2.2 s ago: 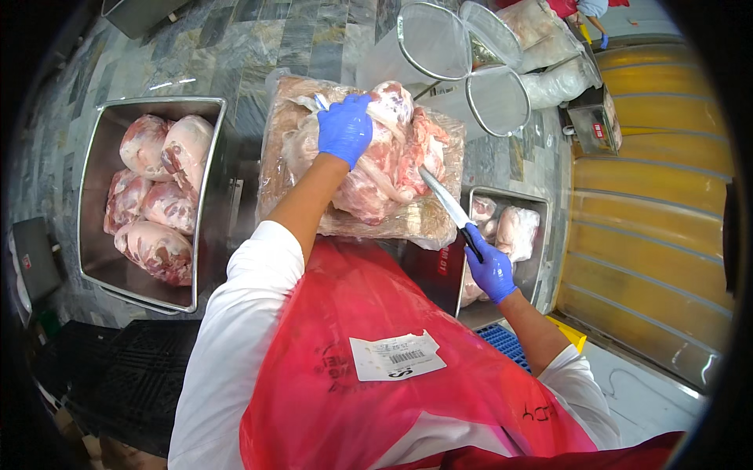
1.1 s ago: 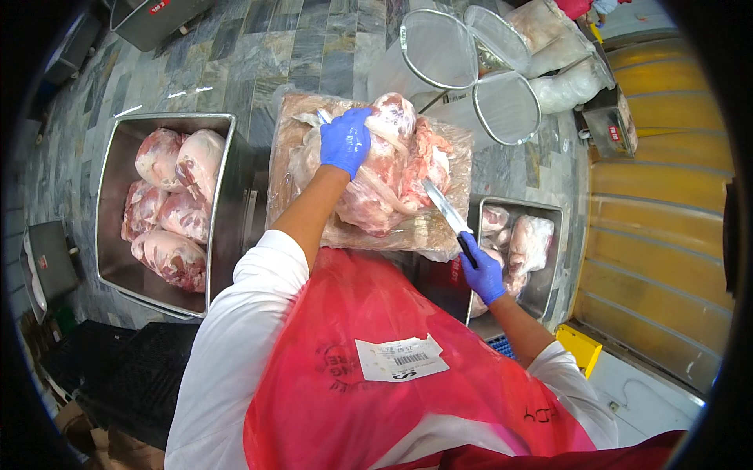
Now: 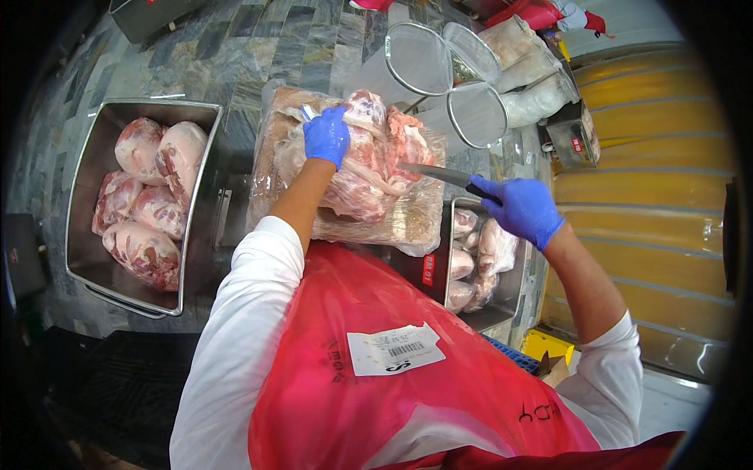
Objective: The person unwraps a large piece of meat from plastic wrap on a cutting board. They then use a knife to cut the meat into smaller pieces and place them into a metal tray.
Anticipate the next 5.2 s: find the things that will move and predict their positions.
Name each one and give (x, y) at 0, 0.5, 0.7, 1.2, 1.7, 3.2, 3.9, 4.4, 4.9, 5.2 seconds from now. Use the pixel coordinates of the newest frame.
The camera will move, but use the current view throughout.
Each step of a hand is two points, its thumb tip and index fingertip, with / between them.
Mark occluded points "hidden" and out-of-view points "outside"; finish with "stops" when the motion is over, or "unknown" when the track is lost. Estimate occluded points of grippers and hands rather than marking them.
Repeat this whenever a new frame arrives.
black-handled butcher knife: (451, 177) (441, 191) (432, 208) (419, 218) (435, 190) (423, 208) (418, 204) (422, 203) (424, 209) (419, 205)
left hand: (339, 123)/(346, 109) (338, 125)/(345, 113) (341, 122)/(349, 112) (330, 127)/(333, 115) (339, 128)/(345, 113) (367, 140)/(371, 130) (365, 158)/(363, 156) (375, 165)/(368, 159) (376, 150)/(371, 147) (371, 153)/(365, 151)
right hand: (487, 203)/(477, 182) (473, 224)/(464, 199) (456, 245)/(454, 222) (432, 263)/(438, 242) (454, 233)/(456, 208) (431, 245)/(436, 225) (431, 242)/(433, 225) (434, 238)/(433, 224) (435, 240)/(435, 226) (429, 243)/(431, 228)

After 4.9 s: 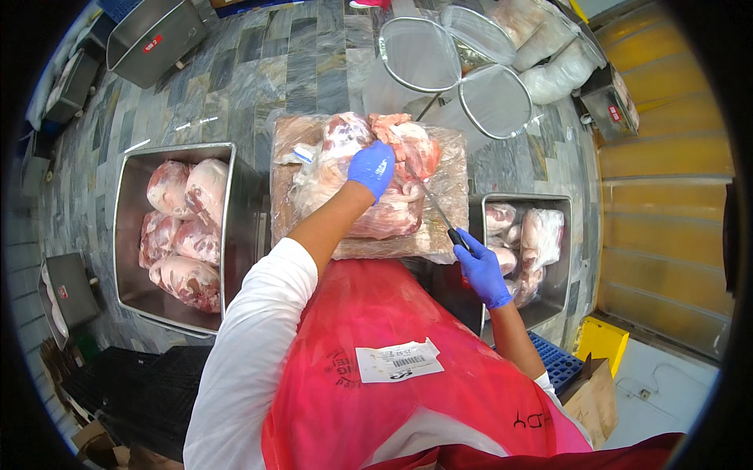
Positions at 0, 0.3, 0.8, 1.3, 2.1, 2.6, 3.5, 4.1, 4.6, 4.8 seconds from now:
black-handled butcher knife: (442, 216) (436, 212) (436, 215) (435, 216) (461, 221) (469, 209) (451, 176) (454, 162) (437, 193) (450, 199)
large piece of raw meat: (392, 177) (389, 176) (392, 179) (385, 175) (387, 176) (380, 162) (380, 172) stops
clear plastic meat wrap: (316, 183) (315, 180) (316, 180) (312, 180) (316, 181) (320, 188) (304, 197) (301, 182) stops
left hand: (385, 161)/(381, 158) (380, 165)/(376, 163) (384, 162)/(380, 158) (377, 177)/(375, 174) (379, 165)/(382, 152) (396, 185)/(400, 174) (358, 171)/(339, 148) (345, 162)/(338, 138) (336, 159)/(332, 137) (336, 154)/(334, 134)
right hand: (454, 249)/(457, 232) (450, 252)/(452, 235) (449, 251)/(452, 234) (448, 252)/(450, 237) (486, 263)/(493, 234) (497, 254)/(502, 225) (493, 199)/(478, 177) (501, 178)/(478, 158) (471, 231)/(465, 202) (481, 239)/(476, 209)

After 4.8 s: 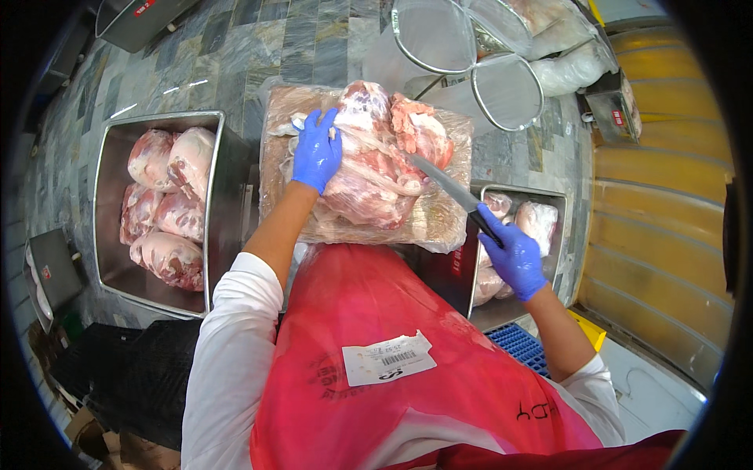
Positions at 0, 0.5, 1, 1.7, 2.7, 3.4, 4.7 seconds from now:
black-handled butcher knife: (456, 192) (460, 171) (467, 187) (445, 214) (468, 194) (441, 217) (466, 146)
clear plastic meat wrap: (291, 160) (295, 155) (294, 155) (293, 145) (296, 154) (332, 159) (325, 146)
left hand: (336, 131)/(335, 108) (346, 128)/(346, 104) (343, 130)/(345, 108) (332, 123)/(334, 107) (345, 125)/(342, 104) (334, 125)/(331, 100) (375, 181)/(382, 175)
right hand: (484, 237)/(482, 206) (513, 199)/(501, 177) (508, 225)/(496, 195) (461, 263)/(468, 236) (510, 225)/(495, 197) (453, 257)/(456, 234) (392, 194)/(391, 173)

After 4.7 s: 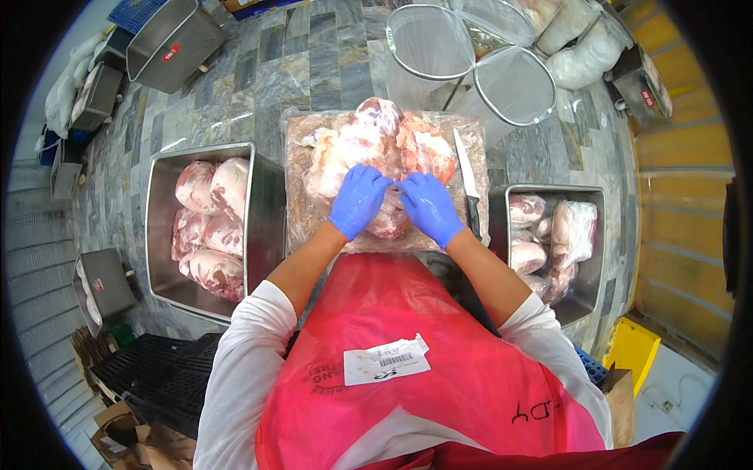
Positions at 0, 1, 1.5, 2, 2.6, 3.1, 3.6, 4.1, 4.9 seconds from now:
large piece of raw meat: (384, 159) (394, 174) (394, 173) (399, 172) (399, 174) (396, 173) (398, 174) (398, 173) (386, 169)
left hand: (384, 191)/(389, 185) (393, 160)/(389, 161) (393, 164)/(389, 164) (397, 156)/(397, 155) (398, 160)/(395, 164) (399, 151)/(396, 153) (404, 157)/(400, 159) (394, 168)/(393, 166) (383, 190)/(385, 184)
right hand: (403, 202)/(399, 183) (408, 173)/(427, 136) (417, 164)/(432, 135) (418, 158)/(432, 132) (417, 160)/(428, 134) (413, 152)/(426, 137) (415, 153)/(426, 133) stops

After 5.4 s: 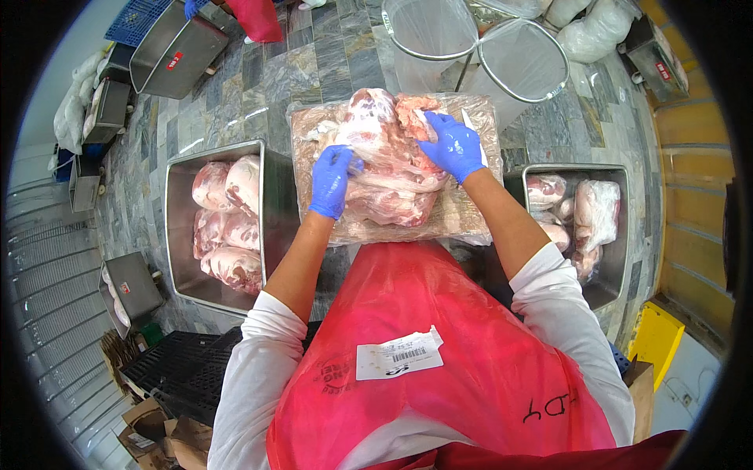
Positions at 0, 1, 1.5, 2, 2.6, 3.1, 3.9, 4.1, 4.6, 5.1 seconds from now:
black-handled butcher knife: (476, 139) (476, 139) (476, 139) (476, 139) (482, 164) (477, 193) (396, 161) (415, 153) (477, 165) (462, 180)
large piece of raw meat: (389, 156) (393, 155) (390, 155) (392, 158) (396, 154) (401, 153) stops
clear plastic meat wrap: (331, 146) (343, 164) (340, 162) (322, 164) (320, 169) (321, 175) stops
left hand: (347, 152)/(350, 151) (409, 214)/(412, 202) (380, 208)/(377, 197) (365, 144)/(329, 126) (369, 145)/(330, 129) (381, 134)/(346, 116) (386, 132)/(359, 108) (385, 133)/(363, 110) (377, 129)/(360, 107) (376, 129)/(360, 109)
right hand: (421, 140)/(427, 113) (419, 144)/(429, 116) (420, 148)/(432, 120) (427, 139)/(436, 108) (488, 202)/(499, 197) (531, 240)/(536, 211) (473, 160)/(464, 147) (493, 162)/(485, 150) (532, 199)/(516, 167) (516, 218)/(514, 185)

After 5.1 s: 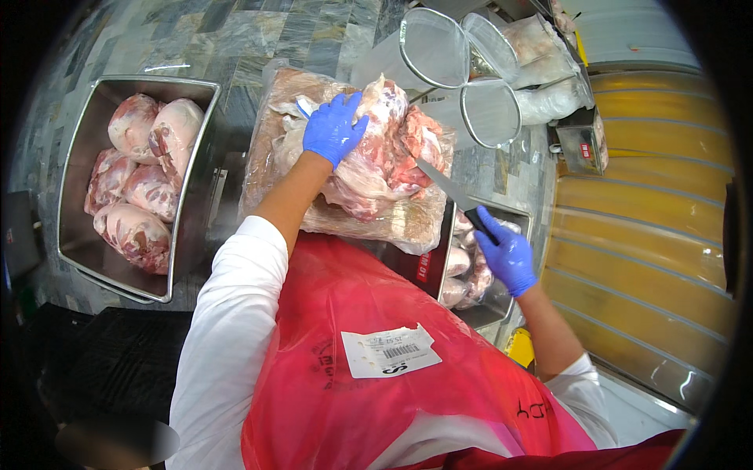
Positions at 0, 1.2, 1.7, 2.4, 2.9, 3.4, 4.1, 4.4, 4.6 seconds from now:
black-handled butcher knife: (455, 194) (448, 215) (460, 160) (434, 219) (468, 185) (464, 156) (441, 202) (427, 213) (451, 210)
left hand: (365, 120)/(358, 95) (366, 117)/(360, 94) (371, 118)/(365, 96) (364, 118)/(351, 99) (364, 118)/(353, 97) (370, 121)/(360, 101) (359, 111)/(348, 93) stops
right hand: (477, 236)/(480, 209) (467, 252)/(471, 225) (496, 171)/(490, 156) (447, 264)/(457, 236) (498, 223)/(496, 200) (503, 165)/(495, 151) (454, 237)/(457, 215) (435, 252)/(443, 231) (470, 254)/(474, 230)

